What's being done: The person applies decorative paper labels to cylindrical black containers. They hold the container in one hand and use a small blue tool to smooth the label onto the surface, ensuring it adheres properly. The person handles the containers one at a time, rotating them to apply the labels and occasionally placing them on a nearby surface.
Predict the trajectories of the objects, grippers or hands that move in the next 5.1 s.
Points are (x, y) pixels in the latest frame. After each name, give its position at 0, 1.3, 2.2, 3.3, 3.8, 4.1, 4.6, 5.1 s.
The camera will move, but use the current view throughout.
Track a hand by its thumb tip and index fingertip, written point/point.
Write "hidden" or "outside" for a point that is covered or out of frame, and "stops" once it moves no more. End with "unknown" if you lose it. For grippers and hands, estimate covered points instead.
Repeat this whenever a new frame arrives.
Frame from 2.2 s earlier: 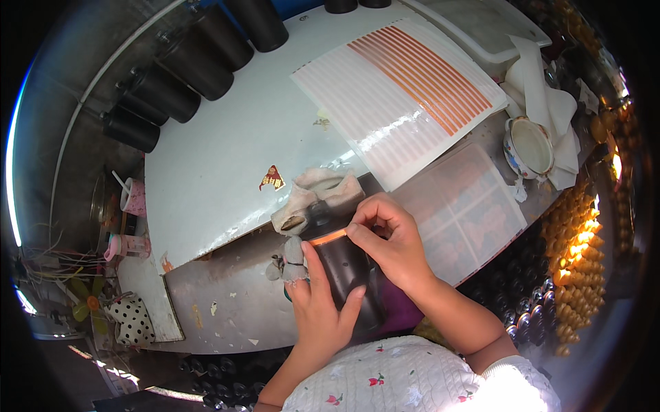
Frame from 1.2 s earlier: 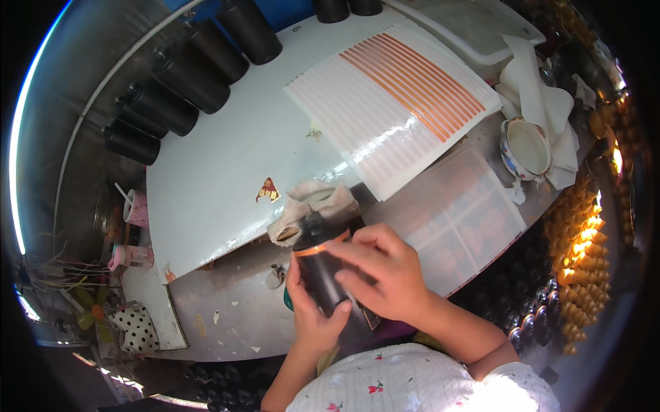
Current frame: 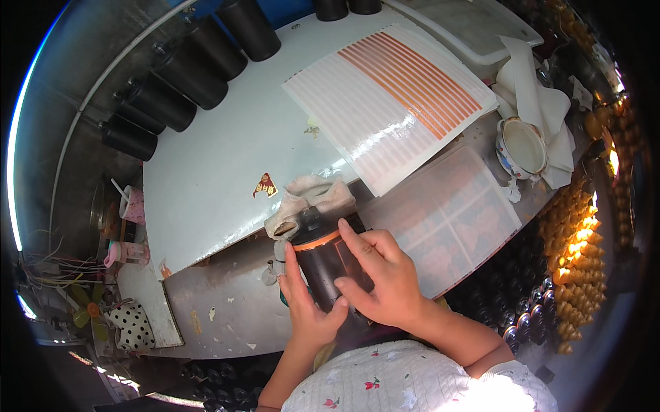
small blue scraper: hidden (348, 235) (369, 229) (352, 230) (332, 242) (359, 236) (345, 238) (336, 239)
thin orange label strip: (317, 241) (307, 242) (319, 230) (309, 234) (302, 238) (316, 234) (306, 237) (301, 235)
left hand: (347, 297)/(286, 248) (378, 318)/(355, 275) (368, 326)/(308, 277) (368, 319)/(353, 285) (373, 319)/(352, 284) (371, 320)/(331, 287) (371, 320)/(342, 285) (376, 320)/(345, 288)
right hand: (341, 280)/(344, 223) (350, 241)/(356, 223) (369, 221)/(378, 215) (350, 233)/(363, 220) (336, 243)/(346, 231) (359, 228)/(370, 218) (345, 240)/(356, 229) (339, 241)/(348, 226)

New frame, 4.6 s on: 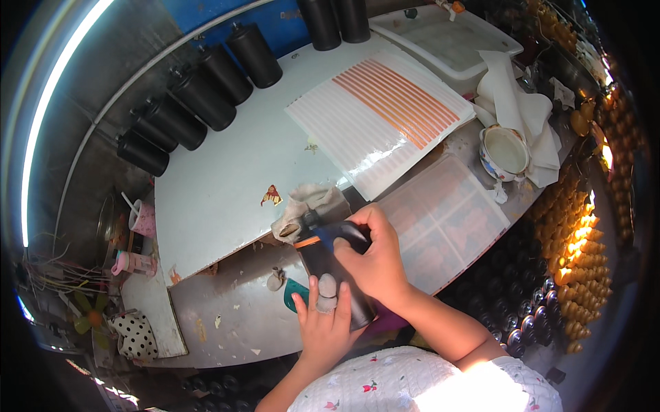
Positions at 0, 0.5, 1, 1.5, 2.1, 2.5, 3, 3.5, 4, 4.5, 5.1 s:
black bottle with decorative label: (333, 273) (329, 271) (330, 273) (334, 264) (331, 270) (334, 271) (340, 264) (338, 268) (340, 265) stops
small blue scraper: (341, 237) (334, 237) (364, 239) (366, 242) (359, 230) (364, 221) (451, 238) (421, 214) (411, 180) (416, 196) (500, 240)
thin orange label strip: (307, 242) (302, 240) (316, 236) (320, 235) (316, 235) (315, 230) (315, 227) (316, 225) (319, 221) (322, 223) (324, 217)
thin orange label strip: hidden hidden hidden hidden hidden hidden hidden (376, 108) (374, 108) (393, 127) (435, 233)
left hand: (371, 320)/(341, 284) (375, 320)/(343, 285) (356, 309)/(291, 265) (355, 278)/(346, 232) (357, 294)/(292, 250) (342, 301)/(291, 253) (360, 315)/(313, 277) (367, 311)/(307, 275) (369, 309)/(310, 272) stops
right hand: (341, 240)/(351, 228) (336, 240)/(343, 225) (366, 231)/(370, 223) (370, 236)/(367, 226) (352, 228)/(357, 210) (362, 224)/(367, 204) (441, 211)/(433, 210) (424, 183)/(421, 147) (410, 135)/(411, 147) (424, 154)/(426, 159) (493, 187)/(496, 192)

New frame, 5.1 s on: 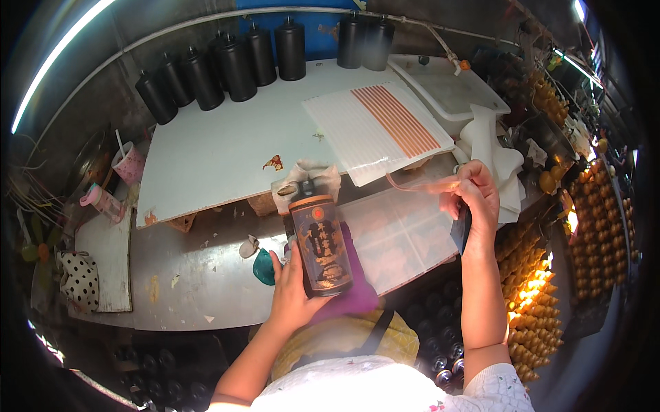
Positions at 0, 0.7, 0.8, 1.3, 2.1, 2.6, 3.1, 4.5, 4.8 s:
small blue scraper: (464, 222) (436, 301) (441, 293) (428, 288) hidden hidden hidden (390, 301) (389, 303)
thin orange label strip: (423, 186) (351, 297) (357, 293) (355, 284) (334, 292) (334, 291) (333, 290) (333, 290) (345, 288)
left hand: (336, 293)/(291, 242) (344, 326)/(339, 310) (323, 325)/(313, 315) (305, 298)/(306, 302) (301, 299)/(301, 302) (306, 294)/(304, 298) (306, 292)/(303, 296) (355, 334)/(310, 295) (354, 336)/(320, 302)
right hand: (462, 181)/(464, 185) (399, 260)/(402, 260) (409, 260)/(413, 259) (410, 259)/(412, 262) (366, 281)/(374, 284) (375, 274)/(380, 279) (377, 268)/(382, 277) (383, 266)/(384, 275) (379, 270)/(382, 279)

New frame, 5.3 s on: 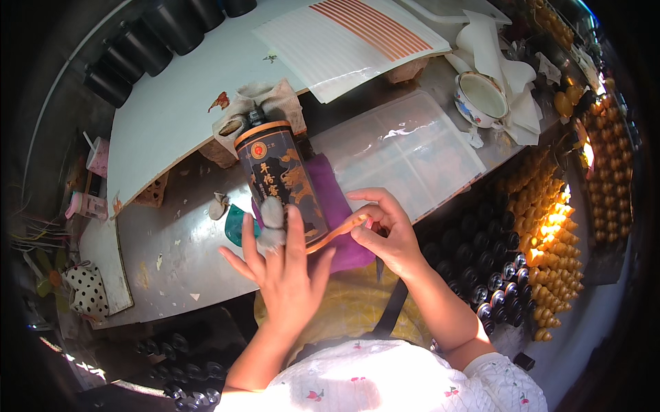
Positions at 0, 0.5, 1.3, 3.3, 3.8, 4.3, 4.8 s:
small blue scraper: (379, 263) (374, 266) (380, 275) (380, 276) (376, 294) (382, 276) (378, 281)
thin orange label strip: (334, 234) (312, 249) (319, 247) (326, 243) (314, 254) (321, 247) (322, 244)
left hand: (327, 252)/(291, 210) (306, 261)/(262, 218) (334, 288)/(283, 251) (346, 282)/(325, 251) (335, 290)/(280, 259) (340, 291)/(295, 259) (334, 261)/(294, 217)
right hand: (351, 232)/(350, 200) (343, 237)/(348, 234) (354, 233)/(359, 239) (347, 230)/(352, 236) (350, 240)/(353, 244) (357, 228)/(360, 236) (352, 234)/(359, 241)

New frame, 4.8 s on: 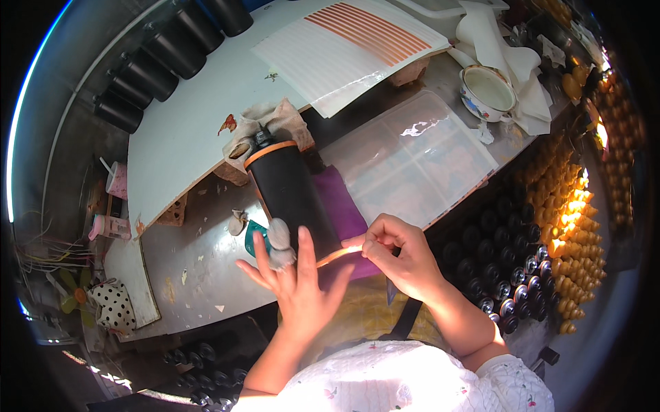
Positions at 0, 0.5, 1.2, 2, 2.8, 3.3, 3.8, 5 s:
small blue scraper: (392, 287) (386, 285) (377, 295) (386, 290) (383, 286) (387, 291) (374, 289) hidden
thin orange label strip: (336, 254) (324, 262) (326, 262) (333, 260) (324, 262) (333, 260) (321, 263) hidden
left hand: (350, 269)/(307, 231) (329, 261)/(266, 219) (347, 300)/(294, 271) (353, 294)/(310, 263) (334, 258)/(276, 210) (321, 260)/(274, 213) (334, 263)/(267, 219) unknown
right hand: (365, 244)/(372, 249) (355, 246)/(360, 247) (355, 246)/(363, 247) (358, 246)/(361, 247) (354, 247)/(359, 248) (356, 249)/(365, 250) (355, 242)/(359, 238) (317, 241)/(323, 220)

